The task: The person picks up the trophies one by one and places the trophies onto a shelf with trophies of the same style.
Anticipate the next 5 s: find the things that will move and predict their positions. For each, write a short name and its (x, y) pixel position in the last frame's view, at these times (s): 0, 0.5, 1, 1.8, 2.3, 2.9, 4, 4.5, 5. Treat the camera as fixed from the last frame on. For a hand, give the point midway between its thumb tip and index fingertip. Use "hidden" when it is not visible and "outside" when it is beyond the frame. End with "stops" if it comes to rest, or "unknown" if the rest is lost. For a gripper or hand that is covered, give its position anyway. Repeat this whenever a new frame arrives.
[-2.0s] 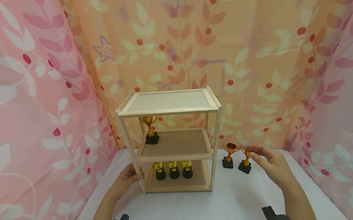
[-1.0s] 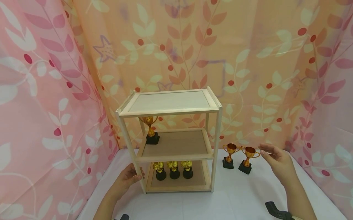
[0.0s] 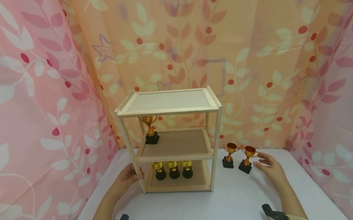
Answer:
gold cup trophy with black base: (248, 159) (248, 159) (248, 159) (248, 159) (248, 159) (248, 159) (261, 144) (259, 138) (258, 136)
right hand: (257, 158) (251, 164) (249, 166) (250, 166) (250, 166) (250, 166) (262, 152) (261, 148) (260, 146)

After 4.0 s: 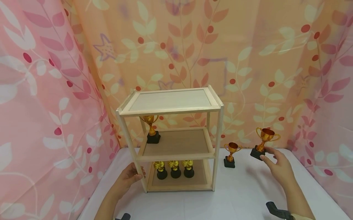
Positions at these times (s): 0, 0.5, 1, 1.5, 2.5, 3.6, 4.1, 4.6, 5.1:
gold cup trophy with black base: (263, 144) (261, 138) (260, 135) (254, 137) (236, 143) (195, 150) (184, 139) (176, 133) (173, 130)
right hand: (264, 152) (263, 147) (262, 145) (255, 147) (239, 156) (199, 161) (187, 150) (180, 143) (176, 138)

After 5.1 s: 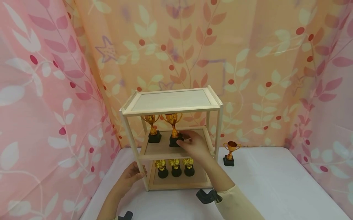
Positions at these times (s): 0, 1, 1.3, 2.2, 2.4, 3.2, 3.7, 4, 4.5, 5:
right hand: (177, 137) (176, 136) (176, 136) (175, 135) (174, 134) (174, 133) (176, 132) (177, 133) (179, 137) (182, 142)

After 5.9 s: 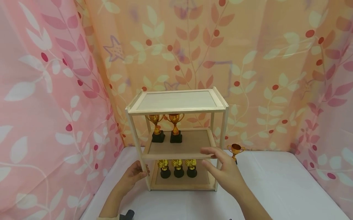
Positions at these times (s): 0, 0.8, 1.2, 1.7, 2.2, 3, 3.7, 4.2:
right hand: (201, 157) (216, 161) (226, 156) (240, 146) (245, 145) (244, 153) (235, 162) (234, 163)

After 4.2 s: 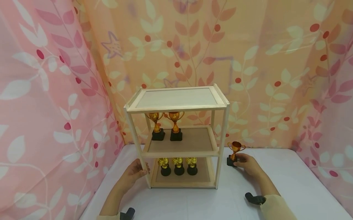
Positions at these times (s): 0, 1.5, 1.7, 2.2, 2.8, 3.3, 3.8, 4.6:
gold cup trophy with black base: (234, 153) (241, 146) (243, 144) (253, 137) (254, 136) (248, 139) (236, 146) (205, 143)
right hand: (235, 160) (240, 152) (243, 151) (253, 145) (253, 145) (248, 148) (237, 155) (208, 150)

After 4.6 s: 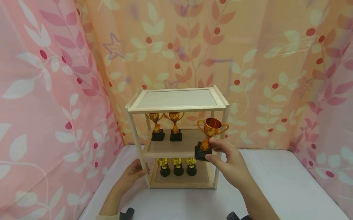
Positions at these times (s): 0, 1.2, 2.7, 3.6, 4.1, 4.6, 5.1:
gold cup trophy with black base: (207, 139) (196, 125) stops
right hand: (207, 149) (196, 131) (197, 131) (197, 132) (197, 131) (198, 129) (199, 139)

